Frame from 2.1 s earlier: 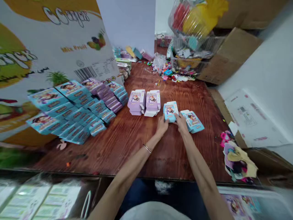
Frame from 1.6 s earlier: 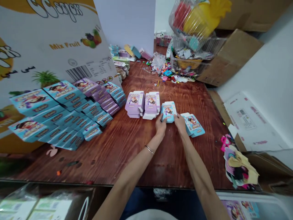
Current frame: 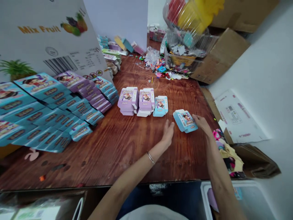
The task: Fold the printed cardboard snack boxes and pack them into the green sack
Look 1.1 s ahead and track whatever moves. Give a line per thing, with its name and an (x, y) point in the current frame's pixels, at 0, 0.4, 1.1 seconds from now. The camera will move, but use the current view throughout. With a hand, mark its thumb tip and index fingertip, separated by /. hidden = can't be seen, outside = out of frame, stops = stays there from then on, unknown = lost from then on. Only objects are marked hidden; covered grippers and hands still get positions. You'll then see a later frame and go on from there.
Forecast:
stack of flat blue snack boxes: (185, 120) (184, 123) (186, 130)
left hand: (173, 121)/(168, 118) (188, 121)/(183, 119) (185, 129)/(180, 124)
right hand: (191, 115)/(190, 117) (189, 124)/(188, 120) (191, 142)/(193, 132)

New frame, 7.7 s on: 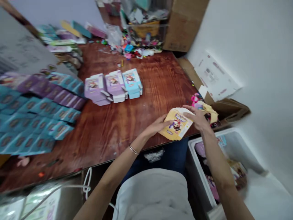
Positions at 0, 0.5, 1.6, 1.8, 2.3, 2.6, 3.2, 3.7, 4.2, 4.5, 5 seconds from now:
stack of flat yellow snack boxes: (177, 124) (137, 122) (129, 125) stops
stack of flat blue snack boxes: hidden (209, 168) (224, 167) (224, 168) (223, 166) (221, 166) (253, 160) (160, 121) (139, 121) (137, 122) (125, 86)
left hand: (176, 122)/(175, 118) (135, 126)/(128, 118) (221, 181)/(217, 167) (219, 183)/(217, 170) (218, 183)/(216, 170) (219, 183)/(216, 170) (227, 178)/(223, 165) (158, 121)/(152, 112) (125, 127)/(118, 121) (124, 128)/(120, 120) (123, 128)/(118, 120)
right hand: (185, 113)/(183, 108) (135, 125)/(140, 115) unknown

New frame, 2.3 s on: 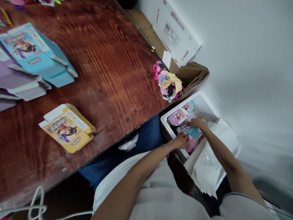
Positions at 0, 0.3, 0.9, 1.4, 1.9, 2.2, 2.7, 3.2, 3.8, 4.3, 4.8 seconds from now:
stack of flat yellow snack boxes: (67, 128) (67, 128) (67, 128) (67, 128) (69, 130) (70, 130) (69, 130) (70, 130) (51, 122) (39, 119) (38, 118)
stack of flat blue snack boxes: (191, 130) (190, 130) (211, 119) (94, 114) (67, 123) (63, 125) outside (60, 111) (47, 107) (39, 104) (52, 105)
left hand: (189, 144)/(187, 134) (189, 143)/(187, 134) (194, 139)/(191, 129) (105, 112)/(94, 101) (57, 135)/(43, 129) (58, 136)/(45, 127) (57, 137)/(42, 128) (61, 133)/(39, 127) (35, 127)/(19, 120) (76, 129)/(49, 117) (62, 127)/(51, 118)

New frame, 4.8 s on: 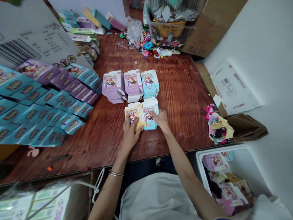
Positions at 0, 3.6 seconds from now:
stack of flat yellow snack boxes: (135, 116) (148, 118)
left hand: (142, 126)/(139, 118) (150, 128)/(148, 116)
right hand: (151, 111)/(155, 110) (239, 159)/(237, 159)

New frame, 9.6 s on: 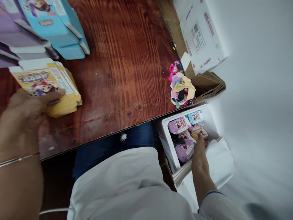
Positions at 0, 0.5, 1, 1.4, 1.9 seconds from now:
stack of flat yellow snack boxes: (47, 87) (45, 87) (41, 97) (16, 96) outside
stack of flat yellow snack boxes: hidden hidden (162, 104) (68, 90) outside
left hand: (64, 88)/(54, 84) (62, 92)/(48, 87) (53, 105)/(28, 93) (31, 105)/(10, 96) outside

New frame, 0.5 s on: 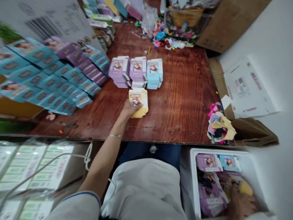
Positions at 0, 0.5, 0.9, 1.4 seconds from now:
stack of flat yellow snack boxes: (138, 102) (135, 106) (129, 104) (118, 95)
stack of flat yellow snack boxes: hidden (206, 134) (149, 106) (135, 91)
left hand: (143, 106)/(138, 102) (137, 112)/(129, 103) (131, 110)/(125, 103) (127, 91)/(138, 95)

